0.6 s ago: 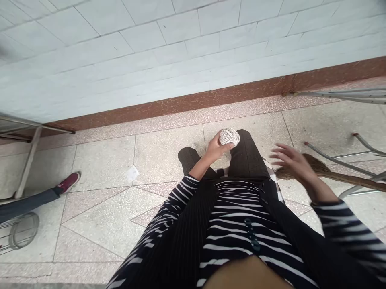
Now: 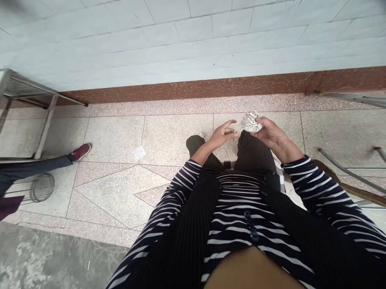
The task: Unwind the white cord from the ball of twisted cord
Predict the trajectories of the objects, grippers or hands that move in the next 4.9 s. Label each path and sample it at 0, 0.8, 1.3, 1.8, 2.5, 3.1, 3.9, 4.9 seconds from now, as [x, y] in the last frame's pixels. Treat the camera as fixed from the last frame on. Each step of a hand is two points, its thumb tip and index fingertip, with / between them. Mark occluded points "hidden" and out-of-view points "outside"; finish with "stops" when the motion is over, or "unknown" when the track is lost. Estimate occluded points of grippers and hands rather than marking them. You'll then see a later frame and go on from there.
ball of white twisted cord: [252, 122] [256, 92] [236, 140] [251, 127] [278, 106] [275, 95] [298, 84] [258, 100]
left hand: [240, 134]/[239, 124] [233, 143]/[237, 146] [231, 124]/[230, 130] [234, 128]/[234, 132] [224, 137]/[224, 138] [239, 127]/[241, 115] [226, 133]/[227, 128] [246, 121]/[246, 113]
right hand: [252, 120]/[250, 118] [247, 98]/[259, 83] [238, 144]/[232, 134] [257, 131]/[251, 120] [284, 107]/[276, 94] [283, 94]/[267, 84] [306, 87]/[295, 62] [262, 102]/[258, 92]

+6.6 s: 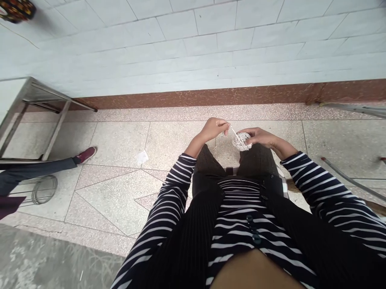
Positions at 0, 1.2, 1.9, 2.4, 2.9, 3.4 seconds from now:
ball of white twisted cord: [242, 141] [262, 124] [289, 88] [260, 102] [250, 122] [262, 111]
left hand: [229, 125]/[226, 135] [237, 133]/[239, 142] [230, 138]/[230, 137] [243, 138]/[242, 145] [231, 130]/[228, 140] [242, 126]/[239, 134]
right hand: [243, 144]/[237, 136] [264, 125]/[254, 116] [291, 94]/[281, 85] [255, 105]/[262, 88] [245, 129]/[247, 116] [264, 116]/[260, 101]

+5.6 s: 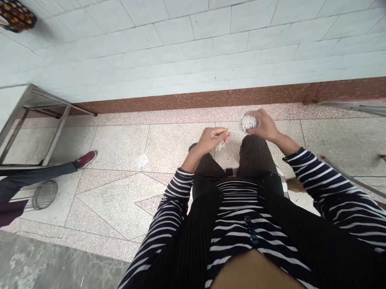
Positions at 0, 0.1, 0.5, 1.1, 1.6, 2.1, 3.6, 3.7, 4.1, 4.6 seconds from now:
ball of white twisted cord: hidden hidden [255, 126] [307, 77] [277, 92] [280, 85] [267, 85] [262, 91] [234, 140] [258, 122]
left hand: [230, 133]/[227, 143] [227, 126]/[225, 136] [238, 130]/[237, 137] [228, 122]/[229, 125] [232, 120]/[234, 116] [232, 126]/[233, 133] [230, 144]/[230, 151] [232, 145]/[230, 153] [230, 125]/[230, 129] [232, 136]/[231, 139]

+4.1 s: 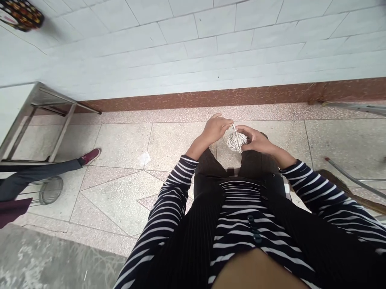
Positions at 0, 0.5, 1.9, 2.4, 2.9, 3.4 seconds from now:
ball of white twisted cord: [237, 140] [262, 122] [313, 96] [266, 97] [357, 67] outside
left hand: [233, 125]/[233, 129] [235, 136]/[234, 139] [204, 113]/[204, 113] [247, 138]/[246, 132] [202, 124]/[205, 128] [192, 127]/[190, 131]
right hand: [240, 149]/[234, 131] [263, 131]/[262, 113] [319, 104]/[330, 87] [270, 106]/[277, 80] [361, 78]/outside outside

